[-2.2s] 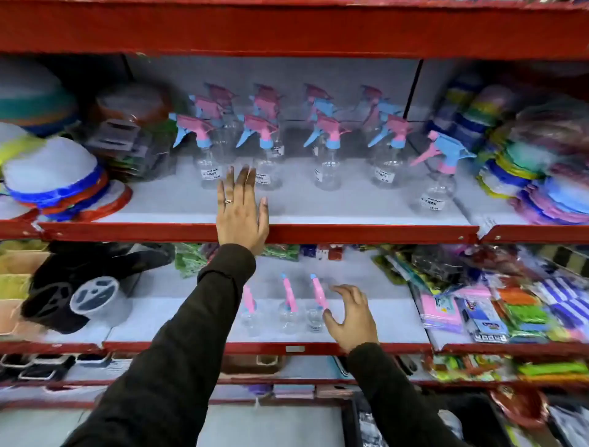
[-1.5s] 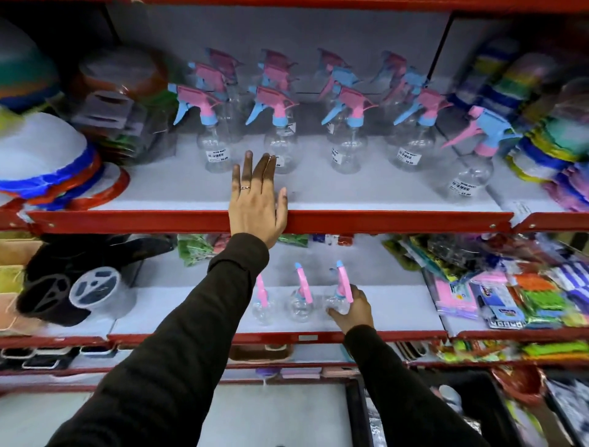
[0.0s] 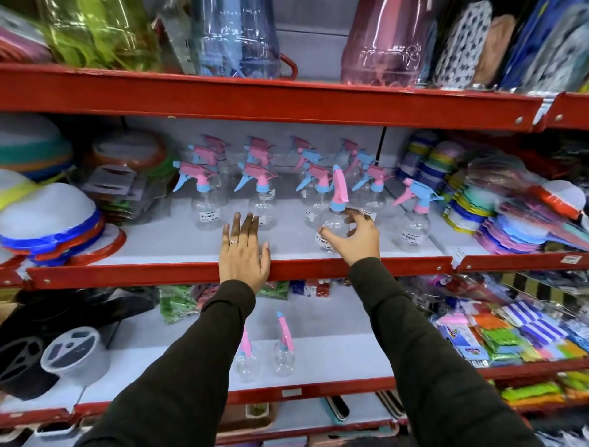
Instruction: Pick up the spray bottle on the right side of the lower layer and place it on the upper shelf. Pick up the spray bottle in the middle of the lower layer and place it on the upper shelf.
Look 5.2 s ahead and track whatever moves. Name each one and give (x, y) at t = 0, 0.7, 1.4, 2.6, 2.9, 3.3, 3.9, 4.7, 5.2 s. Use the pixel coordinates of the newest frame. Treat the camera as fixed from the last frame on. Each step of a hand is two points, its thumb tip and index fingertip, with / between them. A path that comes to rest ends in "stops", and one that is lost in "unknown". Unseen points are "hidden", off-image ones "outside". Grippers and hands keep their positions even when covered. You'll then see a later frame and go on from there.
clear spray bottle with pink head: (284, 345) (284, 345) (284, 345) (284, 345) (284, 345) (284, 342) (294, 336) (268, 223) (260, 218)
left hand: (264, 244)/(253, 219) (265, 244)/(252, 219) (264, 245)/(253, 220) (250, 247)/(243, 222) (196, 248)/(185, 223) stops
right hand: (322, 228)/(341, 214) (312, 228)/(340, 219) (316, 233)/(339, 218) (325, 277)/(328, 268) (303, 332)/(306, 317) (271, 363)/(289, 344) (275, 356)/(297, 337) (248, 247)/(271, 226) (245, 236)/(265, 221)

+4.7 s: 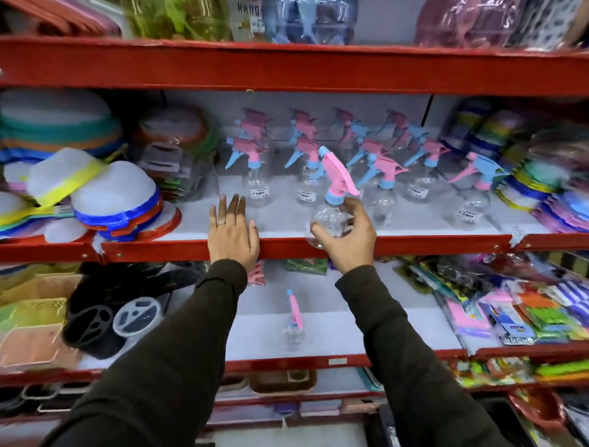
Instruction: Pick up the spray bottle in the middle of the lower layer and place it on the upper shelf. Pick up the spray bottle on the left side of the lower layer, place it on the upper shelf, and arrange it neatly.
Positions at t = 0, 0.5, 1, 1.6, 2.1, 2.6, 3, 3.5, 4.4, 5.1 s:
clear spray bottle with pink head: (332, 201) (315, 195) stops
clear spray bottle with pink head: (294, 321) (294, 321) (294, 321) (294, 321) (294, 321) (294, 321) (294, 321) (296, 317) (273, 220) (254, 197)
left hand: (250, 223)/(239, 202) (250, 223)/(240, 202) (251, 222)/(240, 203) (251, 223)/(239, 203) (252, 225)/(240, 205) (250, 226)/(238, 204) (251, 224)/(239, 201) (251, 223)/(240, 201) (216, 222)/(203, 203) (213, 222)/(203, 206)
right hand: (315, 224)/(333, 204) (302, 213)/(319, 198) (300, 211)/(325, 196) (302, 212)/(326, 192) (309, 217)/(330, 200) (297, 290)/(306, 276) (296, 343)/(300, 323) (282, 337)/(298, 318) (257, 248)/(277, 222) (242, 217)/(266, 201)

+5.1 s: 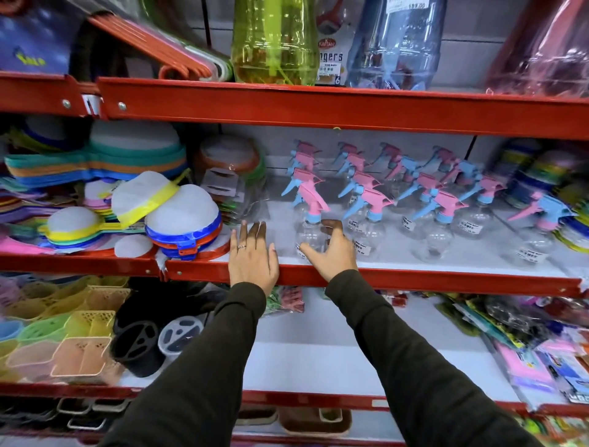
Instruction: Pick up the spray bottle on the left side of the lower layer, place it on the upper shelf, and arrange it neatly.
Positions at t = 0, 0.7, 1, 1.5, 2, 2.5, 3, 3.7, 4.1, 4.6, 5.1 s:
left hand: (271, 247)/(260, 230) (272, 247)/(258, 228) (285, 238)/(273, 227) (296, 231)/(299, 241) (301, 243)/(294, 227) (373, 232)/(350, 221) (368, 232)/(365, 241) (393, 251)/(390, 235) (440, 242)/(423, 230) (441, 243)/(426, 236) (476, 248)/(463, 233)
right hand: (301, 244)/(322, 228) (303, 243)/(323, 221) (312, 239)/(332, 220) (311, 241)/(323, 227) (340, 249)/(344, 231) (388, 240)/(396, 227) (386, 244)/(387, 231) (428, 250)/(425, 235) (466, 247)/(463, 232) (462, 249)/(456, 234) (505, 253)/(496, 238)

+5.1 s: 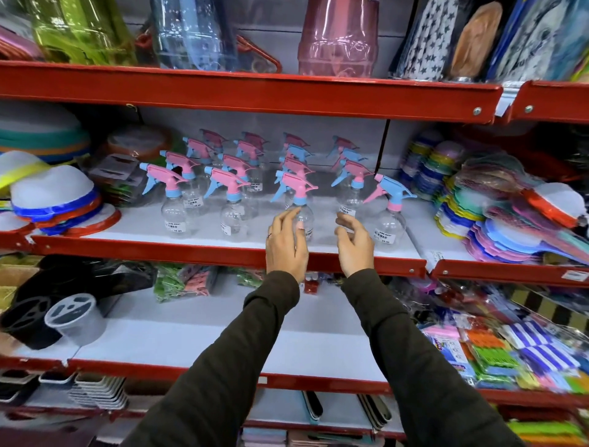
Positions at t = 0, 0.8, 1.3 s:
clear spray bottle with blue head: (390, 213) (380, 214) (362, 213)
left hand: (297, 222)/(299, 210) (370, 222)/(363, 219) (358, 224)/(348, 221)
right hand: (340, 230)/(337, 217) (391, 230)/(394, 218) (373, 229)/(376, 216)

